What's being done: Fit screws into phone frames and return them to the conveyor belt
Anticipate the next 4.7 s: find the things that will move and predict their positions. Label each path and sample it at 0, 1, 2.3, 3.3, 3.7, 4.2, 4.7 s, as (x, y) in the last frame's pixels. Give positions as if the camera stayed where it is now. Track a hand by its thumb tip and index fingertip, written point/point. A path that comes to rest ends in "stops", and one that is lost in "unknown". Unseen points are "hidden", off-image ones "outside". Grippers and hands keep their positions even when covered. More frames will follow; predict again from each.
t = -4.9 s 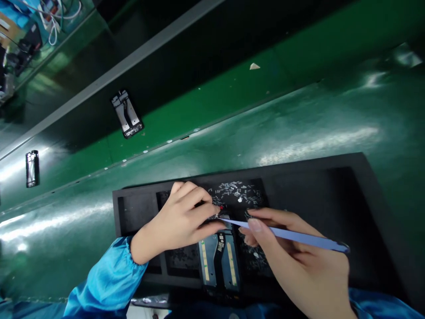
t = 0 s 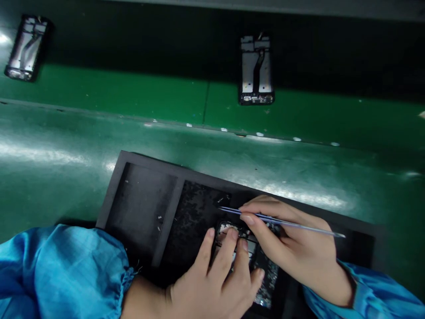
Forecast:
purple tweezers: (282, 222) (233, 244) (421, 289) (382, 221) outside outside (397, 218)
phone frame with black ribbon cable: (232, 266) (270, 278) outside outside (280, 128) outside outside
phone frame with black ribbon cable: (28, 48) (28, 48) (28, 48) (28, 48) (28, 48) (28, 48) (100, 59)
left hand: (246, 286)/(261, 265) (223, 221)/(228, 227) (236, 227)/(227, 223) (223, 296)/(220, 299) (227, 142)/(232, 67) (169, 33)/(153, 12) (121, 99)/(49, 41)
right hand: (244, 212)/(244, 212) (246, 295)/(222, 271) (353, 240)/(344, 242) (381, 227)/(349, 200) unknown

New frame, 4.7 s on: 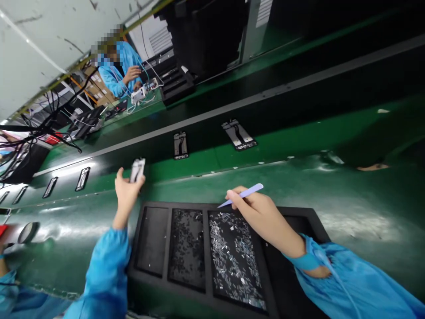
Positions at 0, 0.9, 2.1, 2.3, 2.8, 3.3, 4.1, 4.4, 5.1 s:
purple tweezers: (240, 196) (232, 215) (231, 216) (234, 212) (265, 246) (288, 265) (277, 259) (269, 252) (267, 253)
phone frame with black ribbon cable: (137, 173) (207, 273) (208, 275) (208, 276) (209, 272) (210, 266) (213, 268) (213, 268) (207, 273)
left hand: (144, 180)/(126, 172) (216, 254)/(214, 231) (221, 249)/(213, 236) (220, 243)/(211, 235) (216, 230)/(211, 233) (235, 291)/(243, 279) (234, 291)/(242, 280) (234, 291)/(242, 279) (221, 249)/(224, 244)
right hand: (227, 193)/(233, 208) (217, 220)/(222, 216) (219, 218)/(228, 219) (221, 210)/(230, 211) (247, 244)/(239, 235) (264, 250)/(256, 243) (264, 250)/(251, 242) (258, 244)/(247, 239) (248, 255)/(240, 252)

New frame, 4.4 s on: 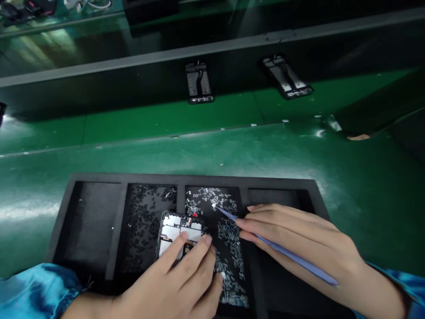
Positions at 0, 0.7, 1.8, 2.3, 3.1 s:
purple tweezers: (276, 247) (307, 269) (258, 265) (253, 266) (210, 211)
phone frame with black ribbon cable: (178, 261) (174, 302) (172, 302) (179, 269) (196, 262)
left hand: (207, 295)/(218, 275) (203, 251)/(208, 243) (196, 235)/(175, 242) (190, 313)/(197, 269) (200, 298)/(213, 264)
right hand: (253, 233)/(241, 228) (256, 266)/(249, 268) (242, 242)/(230, 241) (253, 253)/(227, 241) (191, 217)/(178, 217)

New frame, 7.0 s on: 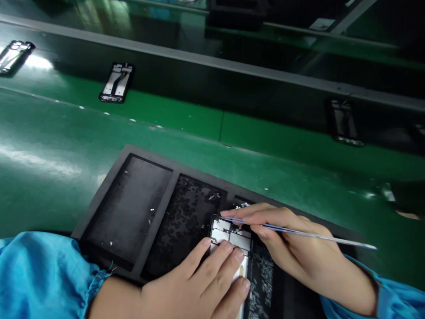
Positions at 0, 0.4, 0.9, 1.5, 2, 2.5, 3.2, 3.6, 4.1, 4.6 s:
purple tweezers: (297, 232) (302, 239) (252, 202) (252, 200) (306, 201) (282, 210) (277, 206) (275, 204) (274, 205) (290, 194)
phone frame with black ribbon cable: (228, 269) (228, 269) (229, 265) (228, 262) (245, 295) (239, 290) (256, 308) (265, 316) outside outside
left hand: (228, 304)/(243, 278) (228, 304)/(244, 278) (228, 304)/(245, 278) (230, 301)/(245, 278) (218, 210)/(214, 219) (220, 212)/(217, 215) (224, 222)/(219, 215) (230, 226)/(220, 216) (234, 228)/(219, 217) (222, 223)/(216, 214)
right hand: (253, 224)/(242, 222) (254, 230)/(245, 222) (231, 203)/(224, 199) (230, 200)/(225, 197) (287, 200)/(274, 214) (265, 211)/(264, 227) (261, 211)/(263, 224) (258, 211)/(256, 220) (258, 212)/(255, 222) (272, 197)/(267, 205)

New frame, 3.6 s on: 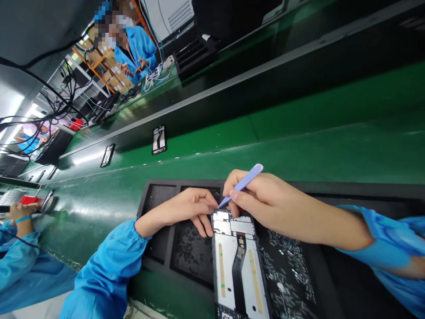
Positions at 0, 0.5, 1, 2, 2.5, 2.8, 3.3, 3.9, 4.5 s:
purple tweezers: (240, 185) (242, 186) (247, 174) (258, 155) (311, 130) (309, 131) (293, 140) (280, 142) (253, 174)
phone frame with black ribbon cable: (238, 268) (238, 267) (240, 270) (247, 292) (211, 97) (219, 103) stops
phone frame with black ribbon cable: (159, 140) (159, 140) (159, 140) (159, 140) (159, 140) (161, 113) (201, 261) (221, 280) (216, 260)
left hand: (221, 213)/(216, 210) (224, 215)/(217, 211) (219, 215)/(216, 209) (238, 284)/(204, 235) (223, 116)/(212, 112) (192, 127)/(181, 125) (210, 248)/(177, 211) (233, 246)/(227, 214) (230, 216)/(227, 217)
right hand: (231, 194)/(230, 202) (231, 195)/(233, 204) (233, 180)/(236, 188) (249, 153)/(248, 160) (304, 118)/(276, 124) (298, 119)/(274, 129) (278, 128)/(261, 145) (264, 130)/(252, 153) (237, 175)/(246, 191)

